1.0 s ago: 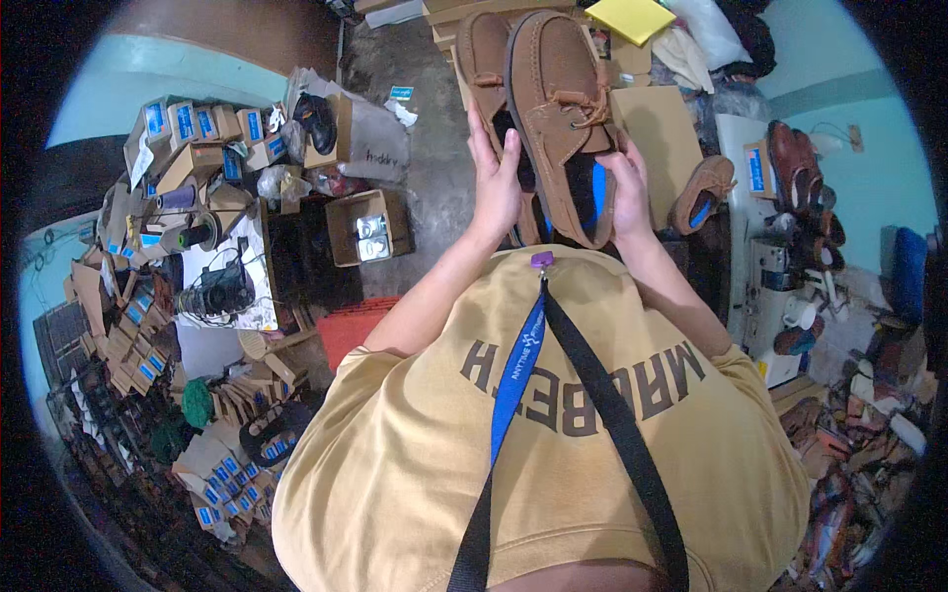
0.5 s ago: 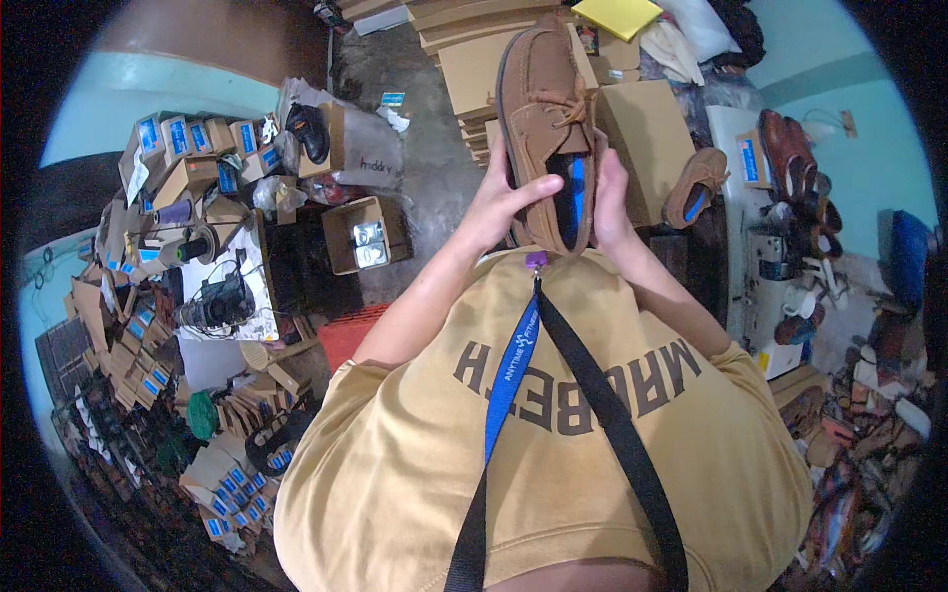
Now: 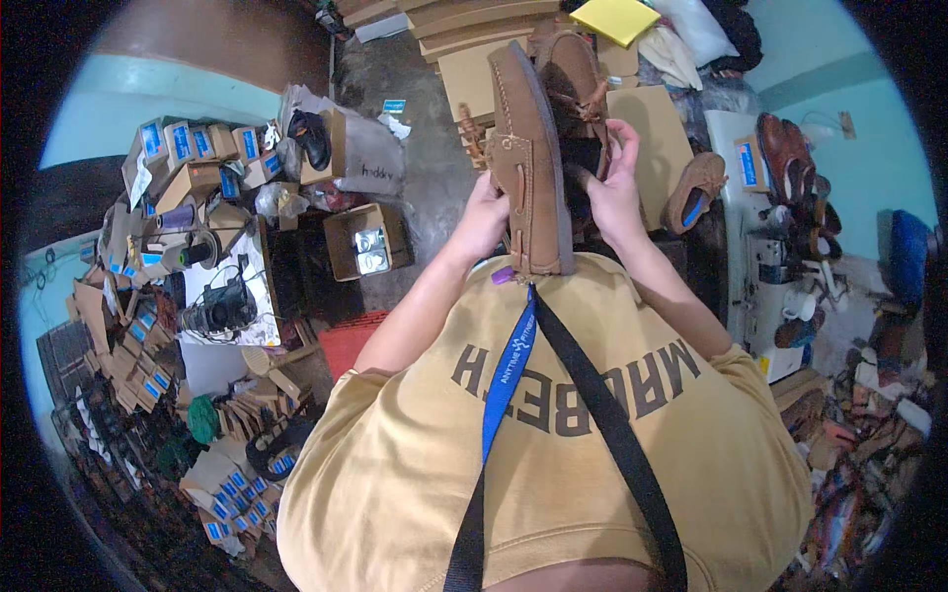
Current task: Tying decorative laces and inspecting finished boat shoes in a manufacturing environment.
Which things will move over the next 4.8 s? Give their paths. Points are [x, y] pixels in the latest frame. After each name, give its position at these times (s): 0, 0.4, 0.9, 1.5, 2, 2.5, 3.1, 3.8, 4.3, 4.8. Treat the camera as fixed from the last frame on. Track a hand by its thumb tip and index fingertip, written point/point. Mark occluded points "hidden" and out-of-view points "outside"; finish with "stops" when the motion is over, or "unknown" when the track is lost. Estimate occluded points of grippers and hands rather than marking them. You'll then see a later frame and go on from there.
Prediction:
brown suede boat shoe: [529, 160] [490, 153] [505, 156] [503, 163] [483, 150] [471, 179] [455, 85] [459, 72] stops
brown suede boat shoe: [575, 107] [604, 146] [594, 151] [578, 160] [568, 153] [522, 170] [492, 69] [501, 67] stops
brown boat shoe with dark insole: hidden [547, 47] [547, 47] [547, 47] [547, 47] [547, 47] [547, 47] [547, 47] [566, 58] [681, 107]
left hand: [520, 178]/[533, 162] [502, 153]/[508, 146] [512, 160]/[514, 146] [502, 169]/[507, 152] [470, 162]/[472, 136] [471, 194]/[468, 174] [453, 98]/[441, 83] [484, 99]/[480, 76] [520, 110]/[529, 90] [614, 152]/[619, 142]
right hand: [575, 162]/[607, 116] [612, 148]/[582, 129] [596, 160]/[573, 145] [586, 177]/[574, 164] [587, 167]/[575, 145] [531, 200]/[546, 153] [491, 100]/[507, 79] [715, 182]/[725, 188] [686, 214]/[691, 210] [693, 215]/[697, 205]

